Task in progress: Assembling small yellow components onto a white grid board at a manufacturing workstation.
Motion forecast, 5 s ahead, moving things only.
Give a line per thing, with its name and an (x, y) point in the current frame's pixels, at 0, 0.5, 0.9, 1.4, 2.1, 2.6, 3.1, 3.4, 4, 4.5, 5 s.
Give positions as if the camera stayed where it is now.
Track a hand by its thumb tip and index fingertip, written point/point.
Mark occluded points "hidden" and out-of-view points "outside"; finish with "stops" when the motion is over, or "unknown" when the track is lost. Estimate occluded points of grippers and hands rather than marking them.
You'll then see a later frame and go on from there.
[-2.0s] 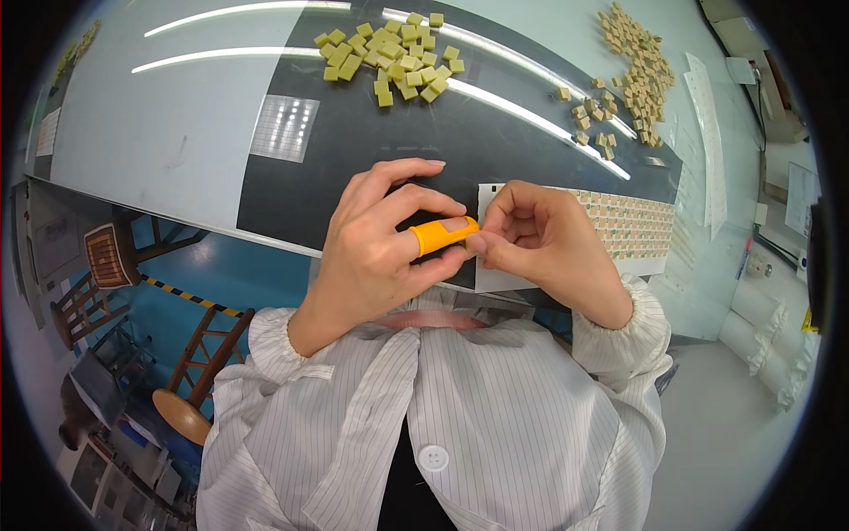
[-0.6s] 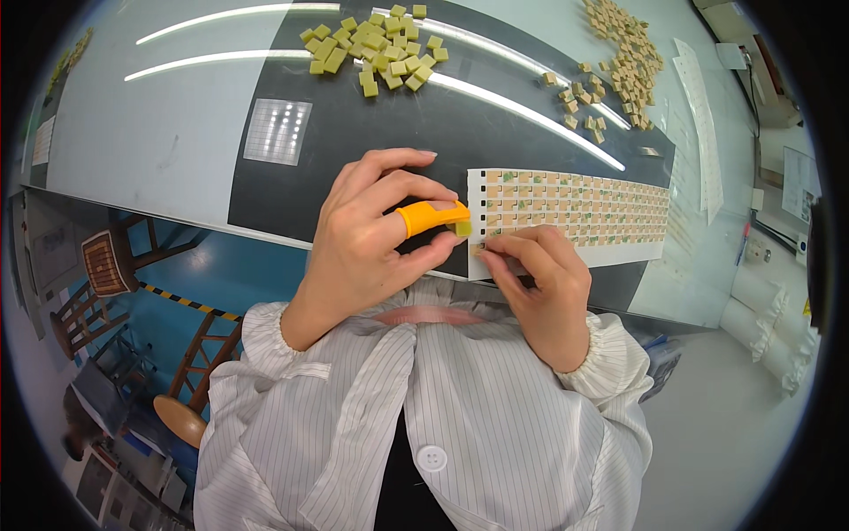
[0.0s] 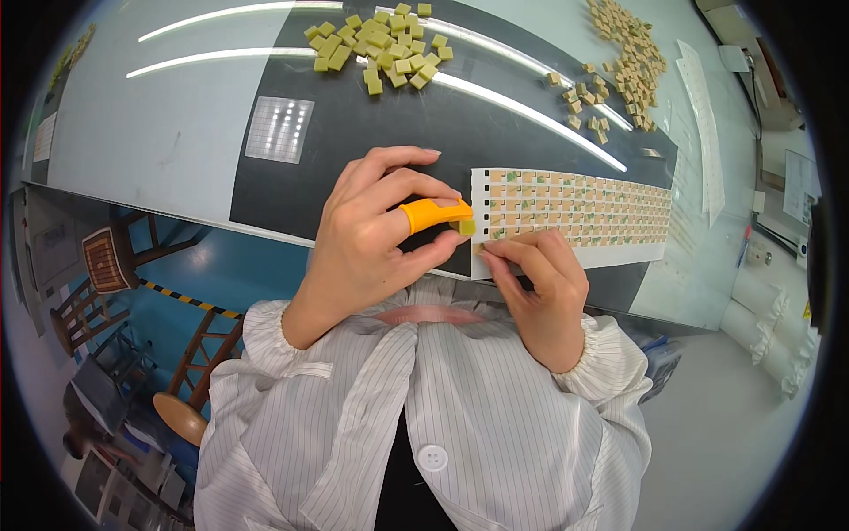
small yellow block: (467, 227) (466, 226) (467, 228) (466, 230) (466, 229) (545, 182) hidden hidden hidden hidden hidden
small yellow block: hidden hidden hidden hidden hidden (462, 225) (472, 228) (479, 234) stops
tan adhesive tab: (486, 247) (486, 251) (476, 223) (468, 229) (467, 229) hidden hidden hidden hidden hidden hidden
left hand: (442, 235)/(451, 209) (442, 237)/(452, 209) (444, 237)/(453, 210) (442, 236)/(449, 214) (444, 235)/(449, 214) (442, 234)/(448, 208) (446, 236)/(450, 215) (449, 240)/(459, 218) (449, 239)/(460, 219) (454, 244)/(464, 218) (461, 243)/(469, 222)
right hand: (489, 260)/(497, 248) (497, 259)/(505, 253) (486, 218)/(489, 228) (476, 222)/(483, 231) (469, 229)/(482, 234) (544, 189)/(541, 191) (522, 235)/(524, 223) (509, 261)/(513, 245) (505, 257)/(511, 244) (512, 253)/(521, 250) (494, 236)/(498, 242)

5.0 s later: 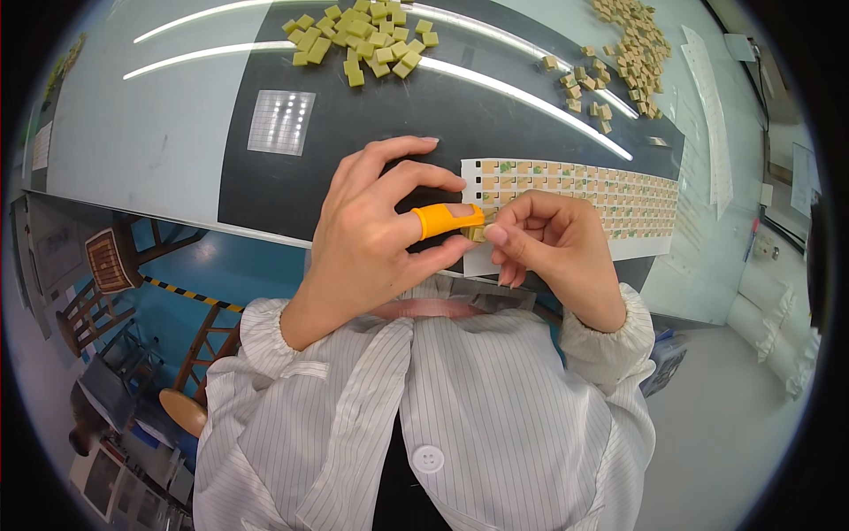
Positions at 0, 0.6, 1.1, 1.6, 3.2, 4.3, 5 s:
right hand: (488, 232)/(493, 237) (486, 231)/(491, 236) (480, 231)/(491, 237) (481, 244)/(490, 226) (498, 242)/(510, 230) (488, 232)/(496, 237) (485, 231)/(489, 233)

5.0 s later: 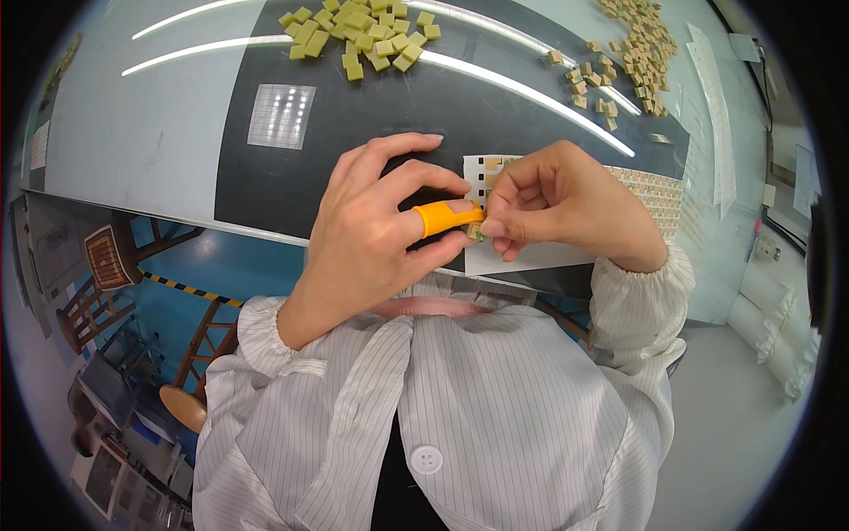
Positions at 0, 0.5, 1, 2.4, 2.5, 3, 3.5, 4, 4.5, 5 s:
white sheet of tan adhesive tabs: (634, 202) (634, 202) (634, 202) (634, 202) (634, 202) (634, 202) (634, 202) (634, 202) (608, 231) (592, 211)
small yellow block: (476, 232) (476, 230) (476, 227) (600, 105) (600, 105) hidden hidden hidden hidden hidden
small yellow block: hidden hidden hidden hidden (468, 226) (465, 225) (450, 220) (443, 203) (459, 203) (461, 200)
right hand: (488, 230)/(491, 231) (487, 226)/(493, 231) (475, 236)/(501, 237) (606, 104)/(607, 92) (621, 99)/(628, 77) (633, 118)/(638, 88) (751, 159)/(749, 143) (708, 229)/(707, 219) (658, 219)/(663, 212) (654, 213)/(662, 204)

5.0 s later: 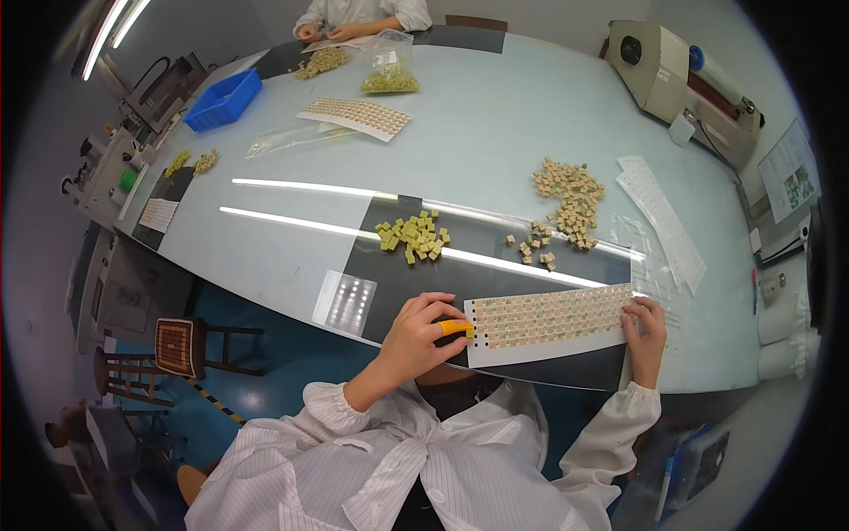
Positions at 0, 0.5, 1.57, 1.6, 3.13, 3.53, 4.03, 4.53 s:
white sheet of tan adhesive tabs: (550, 323) (553, 331) (548, 326) (546, 324) (539, 307) stops
right hand: (625, 320)/(629, 310) (628, 326)/(631, 315) (621, 319)/(623, 307) (614, 319)/(615, 307) (494, 343)/(499, 336) (492, 332)/(497, 336) (482, 340)/(487, 345) (479, 339)/(487, 347)

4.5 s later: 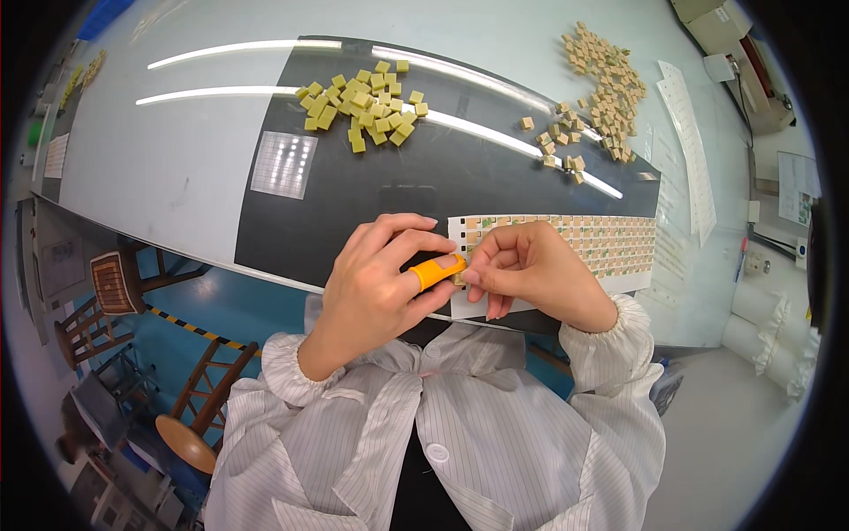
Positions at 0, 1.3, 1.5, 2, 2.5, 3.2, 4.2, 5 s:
tan adhesive tab: hidden hidden hidden hidden (473, 252) (473, 255) (463, 279) (462, 281)
right hand: (466, 274)/(475, 283) (467, 288)/(472, 270) (471, 284)/(473, 269) (480, 272)/(483, 262) (484, 257)/(488, 246) (486, 259)/(491, 251) (470, 278)/(478, 286) (463, 282)/(478, 286)

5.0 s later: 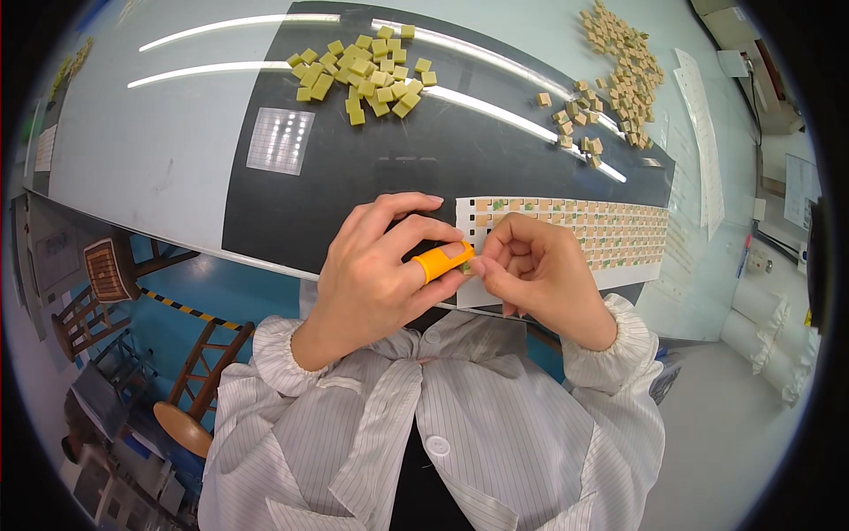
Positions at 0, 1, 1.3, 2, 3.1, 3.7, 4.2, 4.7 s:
small yellow block: (467, 267) (505, 284) (508, 279) (551, 171) hidden hidden hidden hidden
tan adhesive tab: hidden hidden hidden hidden (482, 221) (468, 261) stops
right hand: (469, 268)/(485, 273) (495, 303)/(505, 276) (498, 298)/(508, 271) (550, 195)/(565, 149) (498, 225)/(504, 217) (476, 259)/(483, 266) (476, 257)/(481, 265) (475, 261)/(488, 263)

